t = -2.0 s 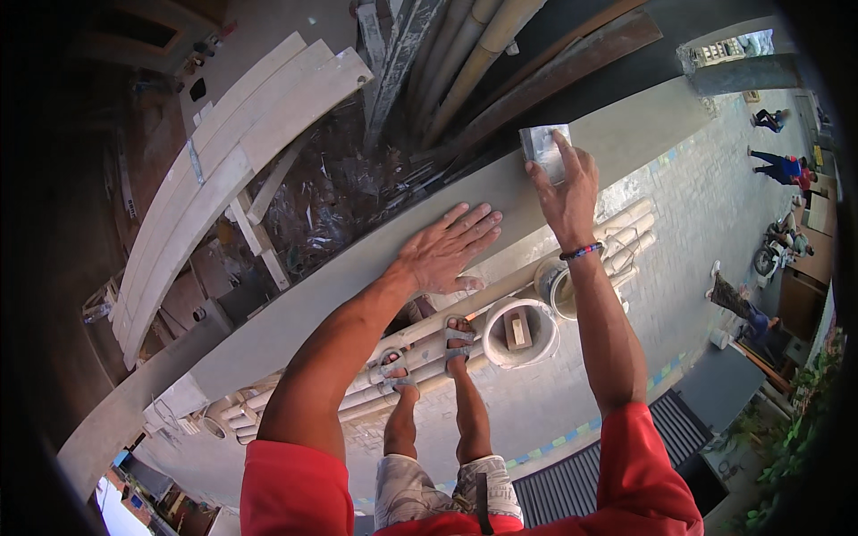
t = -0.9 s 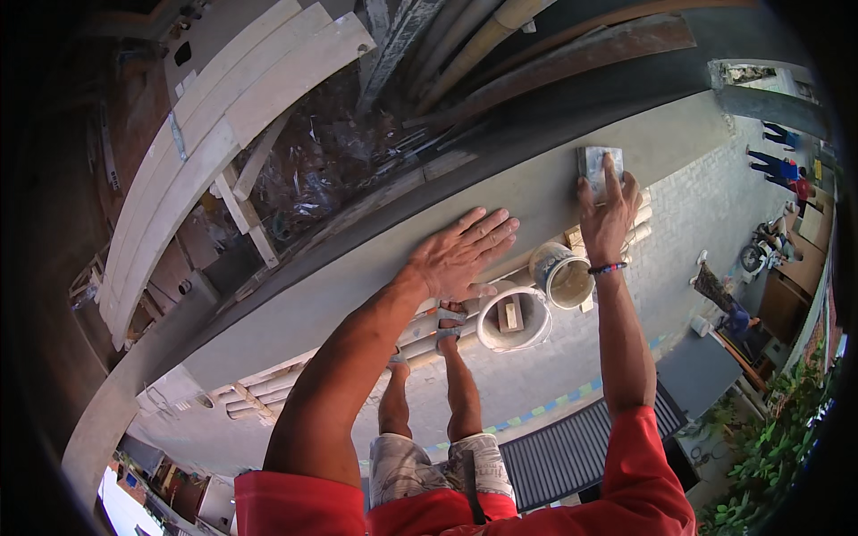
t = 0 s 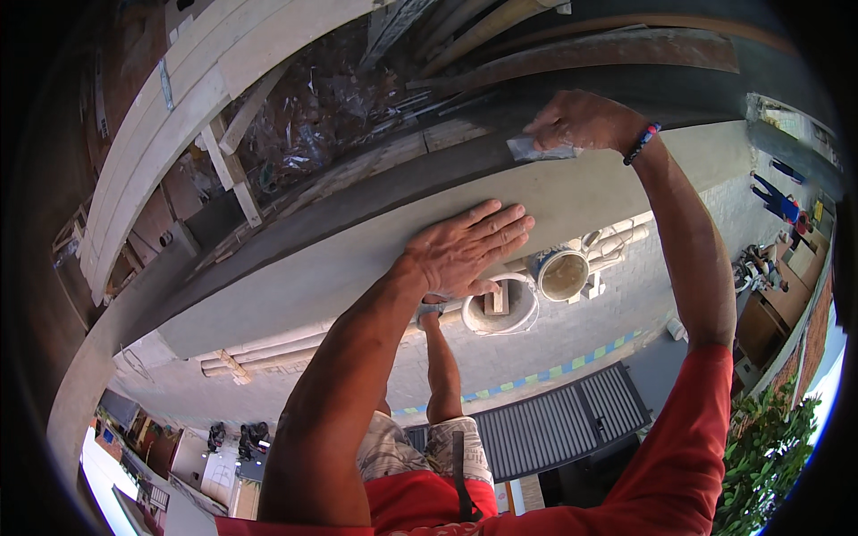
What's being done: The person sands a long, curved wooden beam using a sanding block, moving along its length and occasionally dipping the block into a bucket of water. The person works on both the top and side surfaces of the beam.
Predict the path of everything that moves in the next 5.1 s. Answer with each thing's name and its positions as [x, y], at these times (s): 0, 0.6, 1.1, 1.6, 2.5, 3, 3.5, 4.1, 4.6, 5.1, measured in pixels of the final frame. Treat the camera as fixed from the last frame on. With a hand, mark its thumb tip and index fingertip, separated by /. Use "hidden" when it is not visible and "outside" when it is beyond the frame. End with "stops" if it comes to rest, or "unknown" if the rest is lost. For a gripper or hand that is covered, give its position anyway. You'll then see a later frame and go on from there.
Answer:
grey sanding block: [542, 146] [578, 136] [607, 124] [572, 73] [429, 148] [404, 167] [386, 124] [529, 321] [484, 371] [462, 376]
right hand: [542, 144]/[535, 132] [574, 135]/[568, 121] [602, 122]/[598, 109] [577, 81]/[567, 56] [426, 153]/[418, 139] [403, 172]/[395, 160] [383, 127]/[387, 112] [539, 337]/[522, 289] [490, 378]/[481, 354] [468, 382]/[461, 365]

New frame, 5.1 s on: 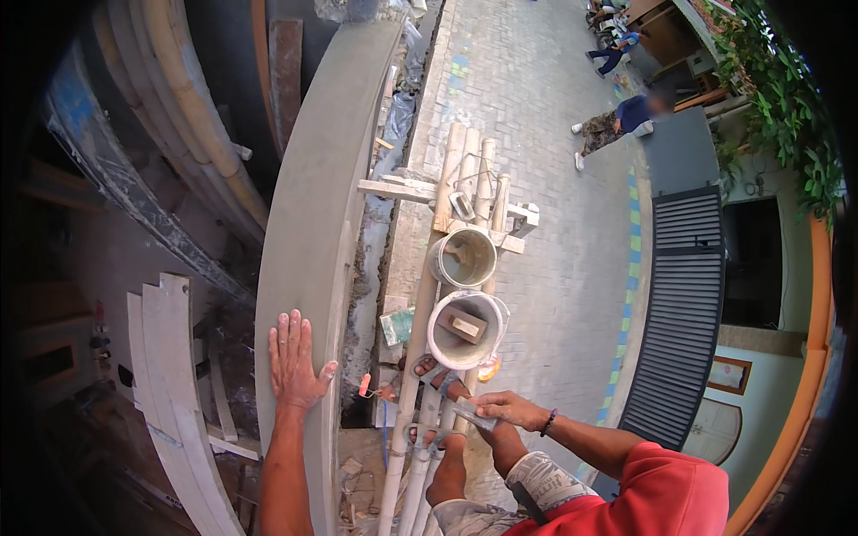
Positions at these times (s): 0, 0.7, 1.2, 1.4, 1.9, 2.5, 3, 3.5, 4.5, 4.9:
grey sanding block: [475, 413] [486, 420] [460, 419] [450, 427] [451, 423] [443, 429] [480, 397] [491, 407] [446, 339] [446, 339]
right hand: [479, 412]/[469, 405] [490, 415]/[481, 412] [467, 414]/[458, 412] [455, 422]/[445, 419] [460, 415]/[449, 415] [456, 417]/[440, 417] [497, 381]/[477, 389] [509, 399]/[493, 400] [466, 256]/[468, 250] [462, 280]/[475, 281]

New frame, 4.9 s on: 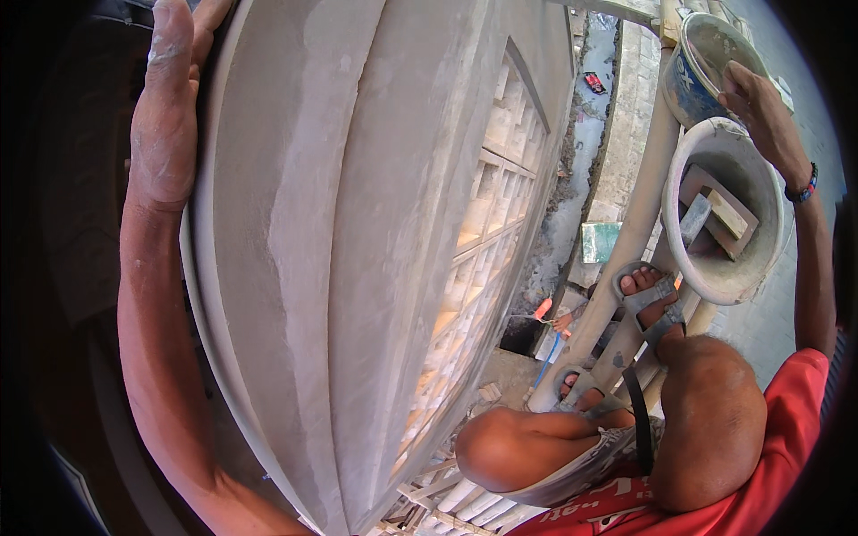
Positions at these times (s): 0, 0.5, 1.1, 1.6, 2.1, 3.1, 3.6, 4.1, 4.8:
flat trowel with wooden handle: [721, 213] [721, 213] [746, 206] [751, 84] [688, 61] [800, 175] [730, 246] [718, 244] [710, 252]
left hand: [123, 9]/outside [94, 44]/outside [75, 74]/outside [144, 46]/outside unknown
right hand: [723, 88]/[745, 97] [743, 189]/[744, 181] [760, 194]/[753, 186] [779, 84]/[769, 76] [692, 65]/[692, 68] [815, 149]/[805, 147] [746, 230]/[735, 230] [733, 229]/[724, 236] [733, 239]/[719, 242]

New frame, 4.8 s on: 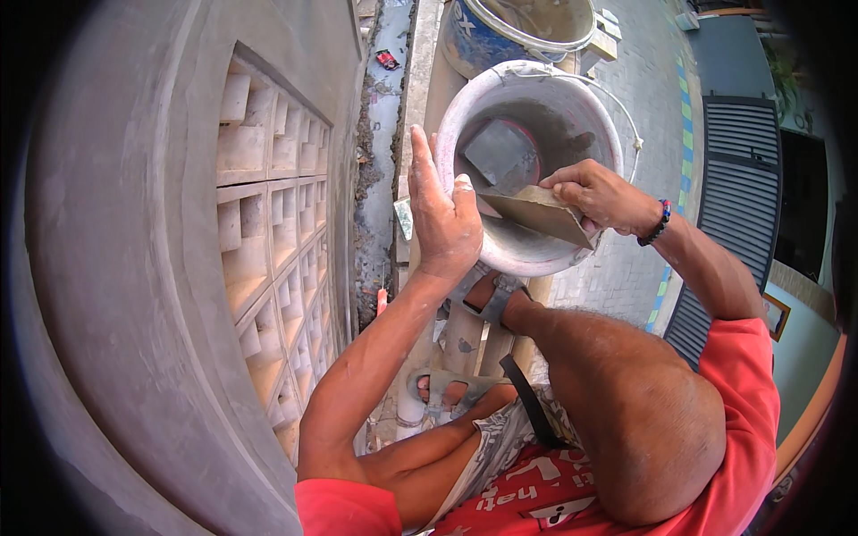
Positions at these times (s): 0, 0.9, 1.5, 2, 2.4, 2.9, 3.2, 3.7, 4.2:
flat trowel with wooden handle: [539, 214] [586, 106] [157, 281] [102, 270] [91, 260] [147, 243] [90, 261] [144, 371] [72, 344]
left hand: [459, 181]/[411, 128] [337, 240]/[273, 176] unknown
right hand: [567, 192]/[548, 198] [640, 146]/[601, 120] [191, 329]/[155, 250] [156, 291]/[118, 234] [148, 278]/[105, 223] [159, 296]/[147, 209] [100, 265]/[87, 218] [161, 390]/[132, 316] [134, 356]/[78, 306]

